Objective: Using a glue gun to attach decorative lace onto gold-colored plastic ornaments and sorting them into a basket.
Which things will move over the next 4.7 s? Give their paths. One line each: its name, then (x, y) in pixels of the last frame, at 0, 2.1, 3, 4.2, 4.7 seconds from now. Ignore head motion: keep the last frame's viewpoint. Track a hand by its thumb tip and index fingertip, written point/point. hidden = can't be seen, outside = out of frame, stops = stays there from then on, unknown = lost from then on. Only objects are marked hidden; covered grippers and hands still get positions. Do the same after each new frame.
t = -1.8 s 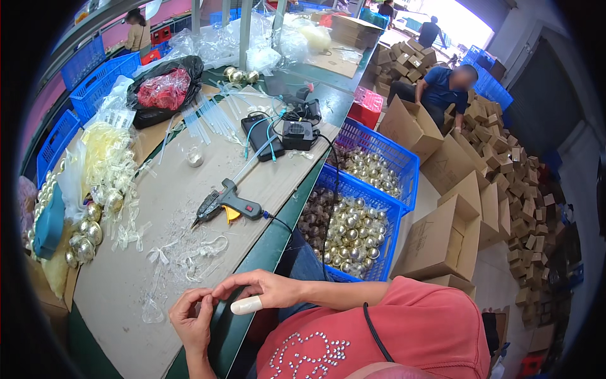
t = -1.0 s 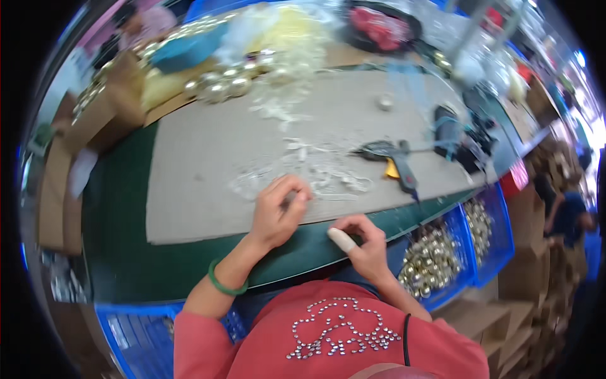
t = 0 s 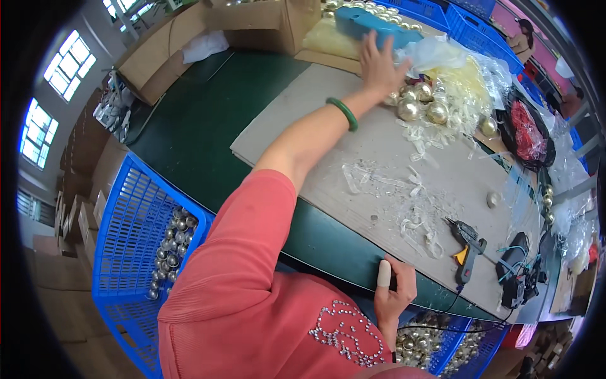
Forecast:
teal plastic dustpan scoop: (375, 27) (141, 314) (174, 309) (194, 229) (173, 241)
bunch of gold ornaments: hidden (185, 249) (185, 249) (189, 222) (156, 237)
left hand: (412, 66)/(394, 40) (135, 311)/(110, 309) (159, 305)/(144, 305) (172, 242)/(184, 235) (134, 262)/(146, 255)
right hand: (385, 264)/(389, 259) (294, 217)/(292, 194) (296, 228)/(294, 207) (297, 235)/(292, 214) (290, 235)/(287, 214)

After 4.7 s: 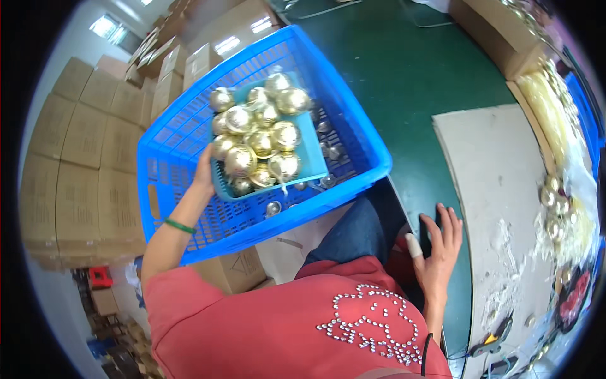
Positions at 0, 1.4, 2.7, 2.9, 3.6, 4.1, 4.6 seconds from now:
teal plastic dustpan scoop: (269, 142) (332, 81) (189, 187) (190, 186) (236, 170) (290, 149) (296, 137)
bunch of gold ornaments: (258, 131) (526, 183) stops
bunch of gold ornaments: hidden (270, 144) (270, 144) (270, 144) (280, 138) (297, 134) (297, 124)
left hand: (211, 140)/(229, 139) outside (192, 178)/(166, 169) (188, 175)/(163, 169) (218, 169)/(210, 172) (275, 142)/(271, 139) (268, 139)/(279, 138)
right hand: (412, 236)/(426, 218) (416, 235)/(433, 217) (429, 234)/(442, 221) stops

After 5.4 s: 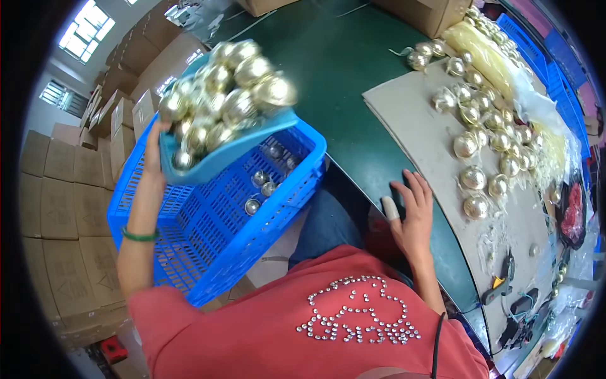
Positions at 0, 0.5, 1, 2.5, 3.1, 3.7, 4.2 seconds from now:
teal plastic dustpan scoop: (223, 128) (350, 83) (212, 174) (224, 189) (245, 171) (234, 157) (248, 170)
bunch of gold ornaments: (223, 97) (403, 90) (442, 121) stops
small bunch of gold ornaments: hidden hidden hidden (263, 158) (274, 147) (269, 148) (274, 160)
left hand: (169, 121)/(184, 117) (348, 35)/(341, 42) (79, 137)/(109, 127) (205, 189)/(198, 187) (226, 168)/(222, 167) (221, 149)/(209, 149) (238, 157)/(228, 140)
right hand: (388, 200)/(396, 185) (387, 200)/(394, 185) (396, 191)/(412, 164) (402, 197)/(406, 179) stops

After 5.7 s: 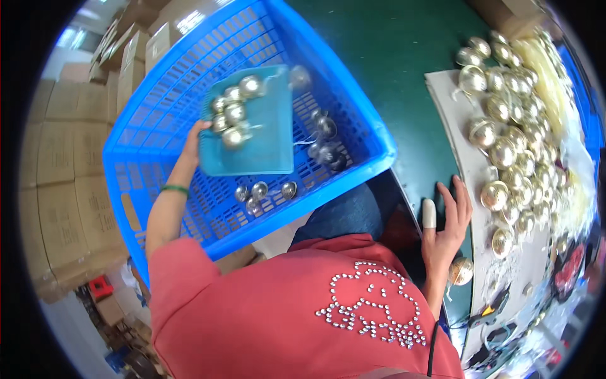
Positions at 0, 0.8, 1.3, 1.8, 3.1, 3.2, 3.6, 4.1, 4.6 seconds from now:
teal plastic dustpan scoop: (249, 121) (414, 68) (188, 180) (262, 173) (256, 105) (249, 97) (445, 61) (263, 10) (245, 124)
small bunch of gold ornaments: (234, 112) (497, 111) hidden hidden hidden hidden hidden hidden hidden
small bunch of gold ornaments: (289, 178) (289, 178) (289, 178) (304, 161) (238, 98) (229, 86) (430, 33) hidden hidden
left hand: (207, 122)/(219, 120) outside (167, 175)/(156, 153) (243, 177)/(228, 165) (203, 114)/(216, 106) (184, 105)/(199, 96) outside/(416, 1) outside (221, 118)/(220, 118)
right hand: (430, 203)/(442, 186) (430, 203)/(438, 187) (433, 202)/(440, 188) (438, 202)/(444, 189) (431, 206)/(436, 195) (428, 204)/(435, 194) (425, 202)/(433, 189) (425, 205)/(432, 192) (429, 206)/(432, 195)

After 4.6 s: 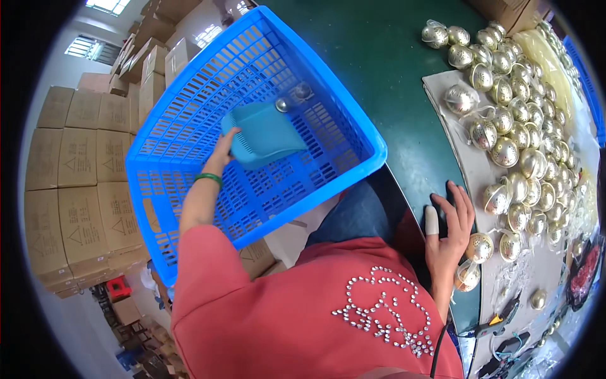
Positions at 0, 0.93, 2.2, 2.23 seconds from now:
teal plastic dustpan scoop: (262, 134) (236, 78) outside outside
pair of gold ornaments: (293, 99) (200, 66) hidden hidden
left hand: (239, 128)/(239, 128) (179, 68)/(193, 65) outside outside
right hand: (434, 211)/(437, 199) (425, 206)/(434, 194) (413, 205)/(423, 190) (412, 205)/(422, 191)

